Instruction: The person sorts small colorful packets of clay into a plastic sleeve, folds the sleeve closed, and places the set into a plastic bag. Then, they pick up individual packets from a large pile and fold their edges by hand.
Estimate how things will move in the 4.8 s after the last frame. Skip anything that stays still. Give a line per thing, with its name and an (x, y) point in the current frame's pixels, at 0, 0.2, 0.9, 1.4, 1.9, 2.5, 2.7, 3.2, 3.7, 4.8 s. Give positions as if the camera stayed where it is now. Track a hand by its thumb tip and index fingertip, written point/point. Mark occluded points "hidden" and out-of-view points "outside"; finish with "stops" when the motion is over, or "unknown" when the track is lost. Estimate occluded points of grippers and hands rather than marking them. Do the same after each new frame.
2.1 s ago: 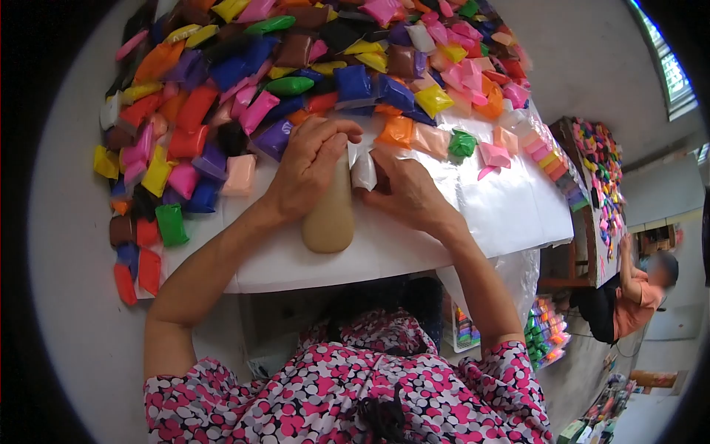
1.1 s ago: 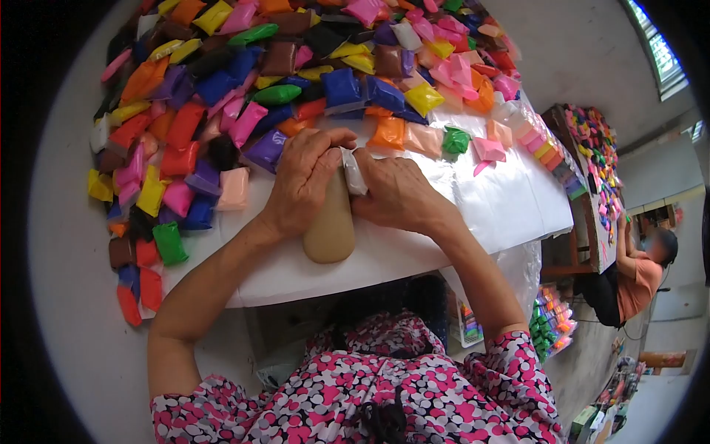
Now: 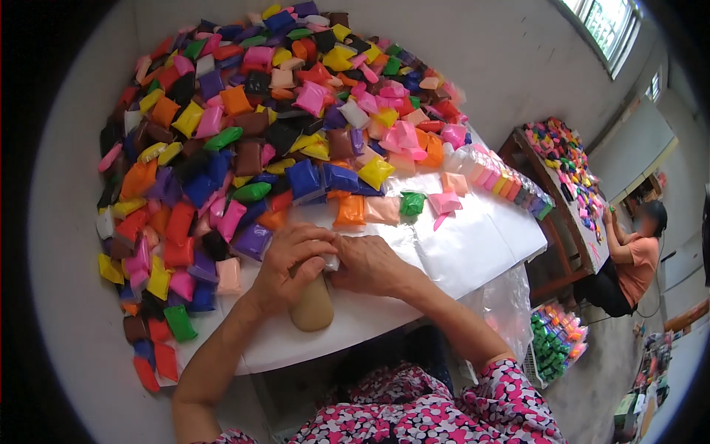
peach clay packet: (377, 129) (377, 129) (377, 129) (377, 129) (377, 129) (372, 135) (371, 137) (463, 221) (478, 317) (488, 306)
yellow clay packet: (375, 172) (375, 172) (375, 172) (375, 172) (375, 172) (375, 172) (380, 176) (399, 202) stops
left hand: (317, 264)/(330, 248) (320, 267)/(332, 252) (318, 263)/(332, 247) (293, 241)/(311, 234) (300, 250)/(316, 249) (301, 248)/(313, 250) (298, 249)/(309, 248) (312, 274)/(324, 254) (423, 295)/(422, 313) unknown
right hand: (333, 276)/(333, 247) (337, 281)/(334, 247) (397, 257)/(394, 247) (388, 268)/(389, 262) (396, 229)/(394, 224) (356, 162)/(369, 137) (373, 155)/(384, 132) (438, 226)/(446, 197) (433, 316)/(443, 277) (464, 303)/(465, 303)

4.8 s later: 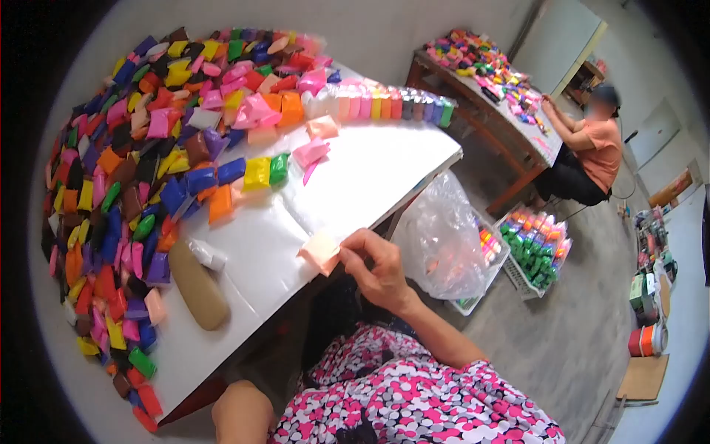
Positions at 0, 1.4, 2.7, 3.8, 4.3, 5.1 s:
peach clay packet: (322, 252) (304, 240) (298, 257) (303, 264) (304, 257) (307, 259)
right hand: (341, 251)/(344, 251) (324, 241)/(329, 241) (320, 263)/(325, 265) (323, 271)/(330, 270) (323, 271)/(329, 267) (331, 270)/(331, 267)

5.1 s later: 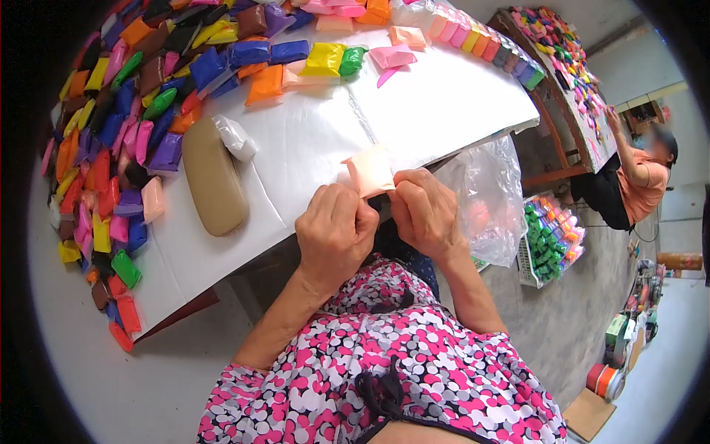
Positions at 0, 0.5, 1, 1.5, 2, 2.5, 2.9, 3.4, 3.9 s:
peach clay packet: (369, 172) (383, 178) (403, 199) (411, 202) (404, 194) (404, 184) (395, 182) (396, 189) (392, 174)
left hand: (358, 199)/(351, 212) (360, 204)/(358, 195) (357, 210)/(365, 195) (365, 208)/(367, 204) (388, 212)/(370, 201) (382, 209)/(379, 203) (376, 207)/(374, 203) (369, 216)/(370, 204) (350, 196)/(352, 172)
right hand: (395, 192)/(400, 190) (403, 192)/(411, 189) (426, 201)/(430, 203) (447, 197)/(444, 207) (418, 208)/(432, 205) (420, 206)/(434, 208) (407, 206)/(421, 207) (412, 216)/(421, 212) (400, 187)/(391, 129)

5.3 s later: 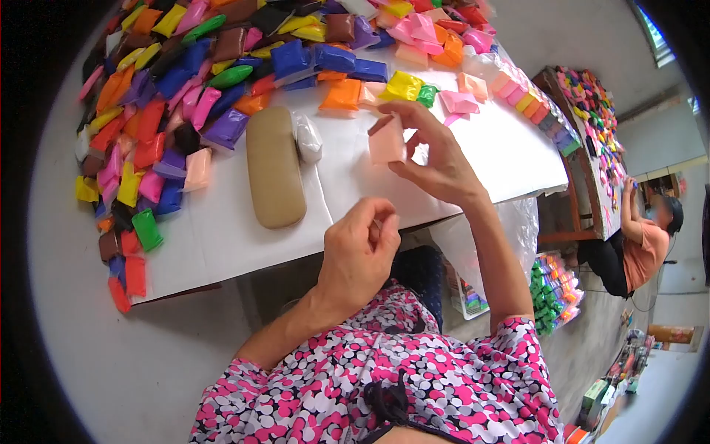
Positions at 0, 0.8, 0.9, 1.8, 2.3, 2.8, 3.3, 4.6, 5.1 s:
peach clay packet: (387, 140) (322, 131) (322, 132) (328, 130) stops
pink clay packet: (415, 30) (415, 30) (415, 30) (415, 30) (415, 30) (415, 30) (415, 30) (455, 151) (447, 208)
left hand: (392, 221)/(390, 214) (299, 201)/(267, 145) (297, 200)/(267, 145) (301, 201)/(269, 138) (288, 190)/(258, 137) (264, 175)/(251, 143) (261, 176)/(252, 145) (390, 236)/(390, 191) (432, 223)/(426, 226)
right hand: (393, 163)/(382, 109) (332, 150)/(327, 117) (331, 151)/(324, 117) (340, 150)/(334, 117) (342, 152)/(334, 114) (393, 162)/(385, 134) (435, 81)/(433, 79) (475, 120)/(475, 149) (462, 174)/(456, 181)

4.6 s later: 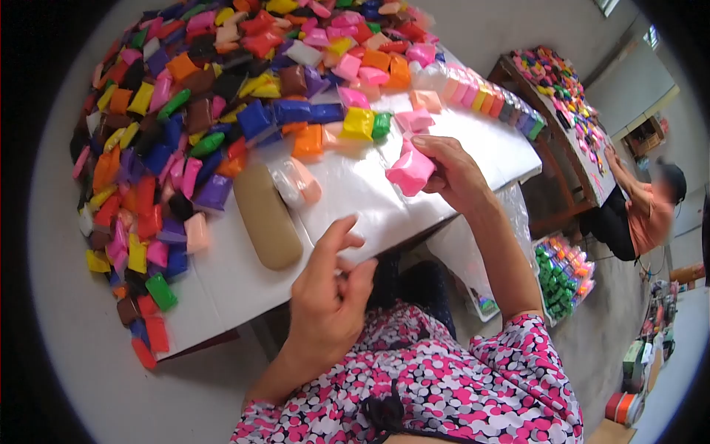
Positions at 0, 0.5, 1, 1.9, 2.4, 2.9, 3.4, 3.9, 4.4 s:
pink clay packet: (410, 170) (417, 222) (407, 226) (409, 233) (412, 240) (416, 251) (422, 257) (421, 263) (418, 267)
left hand: (360, 259)/(352, 222) (403, 240)/(399, 243) (400, 241)/(394, 249) (399, 251)/(396, 261) (398, 266)/(397, 267) (412, 240)/(416, 244) (405, 247)/(406, 263) (411, 237)/(410, 261) (408, 237)/(401, 264)
right hand: (419, 137)/(425, 164) (423, 188)/(422, 195) (424, 243)/(435, 241) (422, 250)/(433, 250) (430, 259)/(433, 253) (437, 264)/(439, 255) (447, 263)/(450, 255) (445, 260)/(446, 253) (442, 267)/(448, 260)

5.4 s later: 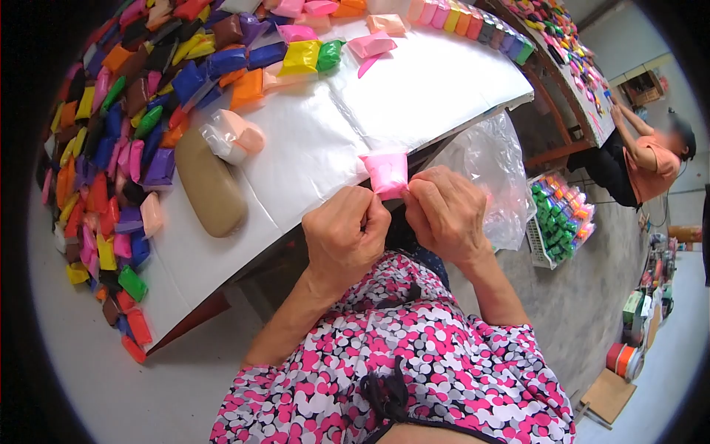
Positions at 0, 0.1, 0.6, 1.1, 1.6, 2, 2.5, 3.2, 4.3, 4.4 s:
pink clay packet: (387, 174) (389, 174) (388, 176) (388, 166) (371, 152) (352, 120) (292, 85) (237, 107) stops
bright pink clay packet: (297, 33) (297, 33) (297, 33) (297, 33) (297, 33) (297, 33) (297, 33) (297, 33) (304, 18) (305, 17)
left hand: (370, 196)/(367, 203) (372, 195)/(370, 205) (372, 196)/(372, 203) (359, 195)/(357, 173) (368, 173)/(361, 153) (352, 162)/(328, 126) (163, 193)/(164, 173) (165, 145)/(161, 120) (169, 140)/(172, 127) (165, 139)/(168, 125)
right hand: (404, 196)/(416, 193) (409, 197)/(419, 193) (404, 196)/(416, 195) (391, 185)/(391, 153) (373, 167)/(368, 142) (332, 169)/(346, 108) (302, 121)/(297, 78) (261, 130)/(257, 107) (293, 22)/(300, 18) (307, 1)/outside

